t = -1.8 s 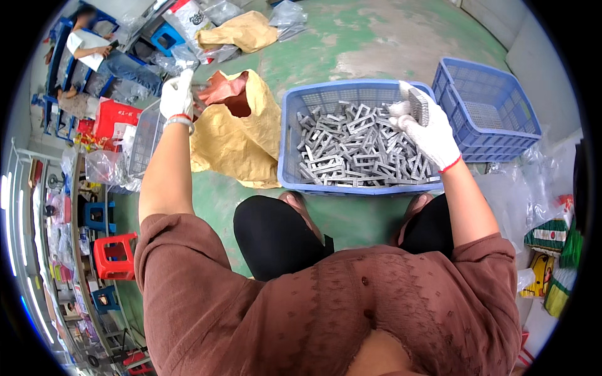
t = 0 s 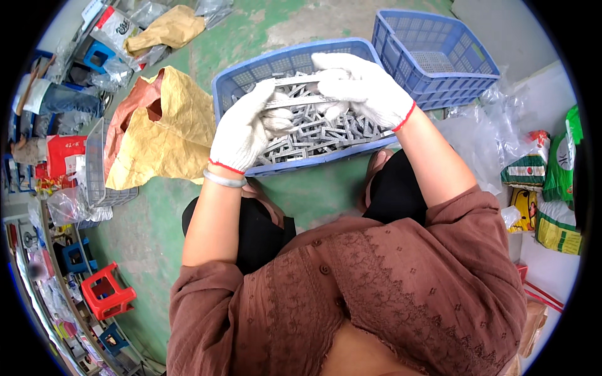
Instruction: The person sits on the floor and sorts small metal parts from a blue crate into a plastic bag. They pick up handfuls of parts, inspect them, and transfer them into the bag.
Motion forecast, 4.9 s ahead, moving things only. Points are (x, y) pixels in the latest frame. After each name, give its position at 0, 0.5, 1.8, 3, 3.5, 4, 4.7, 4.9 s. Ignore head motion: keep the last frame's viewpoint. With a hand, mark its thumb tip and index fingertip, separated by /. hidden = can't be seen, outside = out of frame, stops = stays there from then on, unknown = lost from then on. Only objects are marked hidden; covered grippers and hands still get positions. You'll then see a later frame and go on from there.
silver rectangular metal frame: (299, 91) (300, 88) (291, 94) (288, 112) (288, 111) (281, 109) (292, 103) (293, 101)
left hand: (267, 88)/(276, 91) (274, 104)/(278, 83) (272, 96)/(266, 72) (267, 96)/(271, 75) (263, 96)/(269, 76) (258, 101)/(269, 67) (262, 98)/(270, 74) (262, 97)/(269, 75)
right hand: (328, 85)/(314, 64) (332, 91)/(319, 47) (315, 114)/(306, 69) (302, 159)/(290, 110) (304, 162)/(290, 108) (309, 147)/(283, 124) (308, 141)/(296, 101) (311, 137)/(300, 98)

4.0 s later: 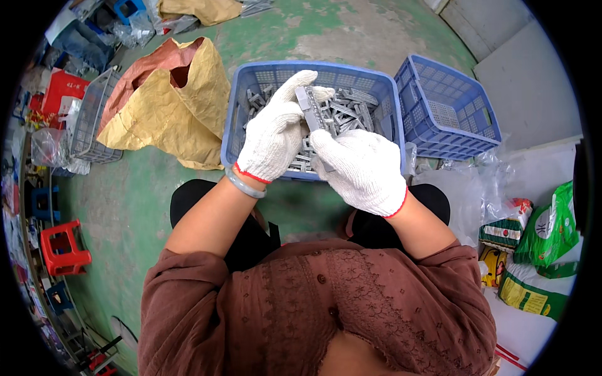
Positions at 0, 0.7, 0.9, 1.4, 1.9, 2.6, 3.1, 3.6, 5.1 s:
silver rectangular metal frame: (314, 120) (325, 118) (327, 117) (309, 120) (138, 48) hidden hidden hidden hidden
silver rectangular metal frame: hidden hidden hidden hidden hidden (330, 121) (321, 107) (309, 107) hidden
left hand: (296, 105)/(312, 76) (298, 103)/(309, 83) (298, 102)/(309, 83) (289, 89)/(291, 78) (136, 23)/(126, 15) (208, 53)/(194, 36) (285, 108)/(303, 116) (288, 114)/(279, 87) (148, 85)/(146, 82)
right hand: (327, 164)/(315, 136) (332, 158)/(331, 117) (337, 155)/(335, 116) (328, 127)/(313, 108) (339, 174)/(352, 164) (341, 111)/(337, 114) (354, 101)/(327, 84) (347, 104)/(325, 85) (314, 167)/(317, 160)

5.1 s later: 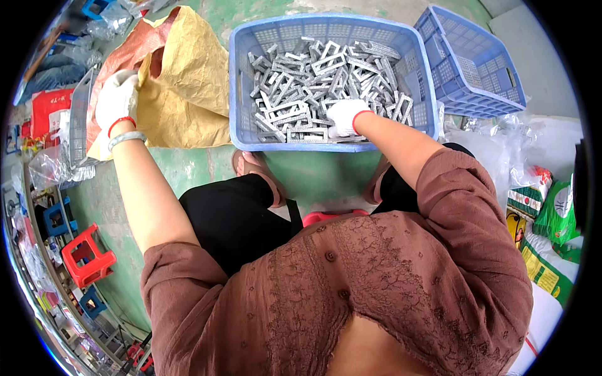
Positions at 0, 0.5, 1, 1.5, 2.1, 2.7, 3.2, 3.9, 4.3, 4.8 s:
silver rectangular metal frame: hidden hidden (297, 98) (307, 86) (303, 79) (262, 85) (243, 94) (250, 115) (284, 124) (284, 117)
silver rectangular metal frame: hidden hidden hidden hidden hidden hidden hidden (296, 95) (317, 95) (308, 94)
left hand: (129, 77)/(127, 74) (195, 57)/(177, 44) (282, 124)/(270, 97) (271, 100)/(266, 80) (270, 96)/(256, 65) (233, 76)/(250, 59) (205, 67)/(232, 49) (248, 81)/(261, 79) (271, 75)/(298, 77) (251, 63)/(278, 58)
right hand: (336, 132)/(338, 123) (318, 146)/(320, 133) (322, 103)/(317, 91) (336, 95)/(314, 64) (339, 91)/(311, 50) (295, 115)/(274, 54) (313, 121)/(309, 110) (317, 100)/(318, 101) (337, 106)/(330, 81) (334, 121)/(329, 47)

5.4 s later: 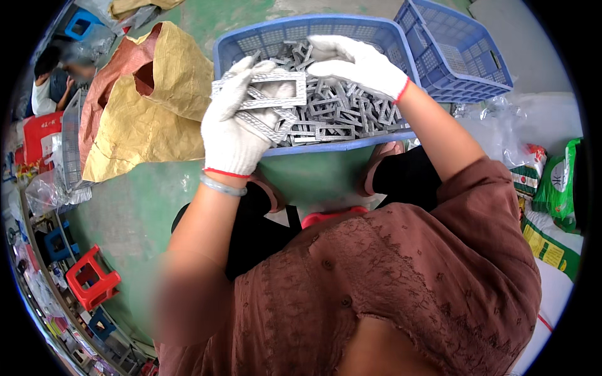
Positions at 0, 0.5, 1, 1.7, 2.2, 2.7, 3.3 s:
silver rectangular metal frame: (263, 117) (260, 124) (262, 128) (279, 129) (280, 126) (276, 122) (274, 121)
silver rectangular metal frame: (261, 90) (266, 116) (269, 119) (286, 120) (287, 119) (282, 113) (281, 112)
silver rectangular metal frame: hidden hidden hidden (320, 58) (317, 73) (306, 73) (297, 77)
left hand: (238, 74)/(251, 62) (247, 82)/(261, 67) (249, 80)/(269, 71) (261, 76)/(287, 80) (263, 67)/(296, 72) (247, 69)/(277, 66) (238, 69)/(267, 65)
right hand: (323, 78)/(314, 41) (353, 126)/(340, 116) (329, 131)/(326, 127) (340, 51)/(329, 54) (337, 84)/(325, 73) (345, 56)/(319, 63) (342, 71)/(319, 61)

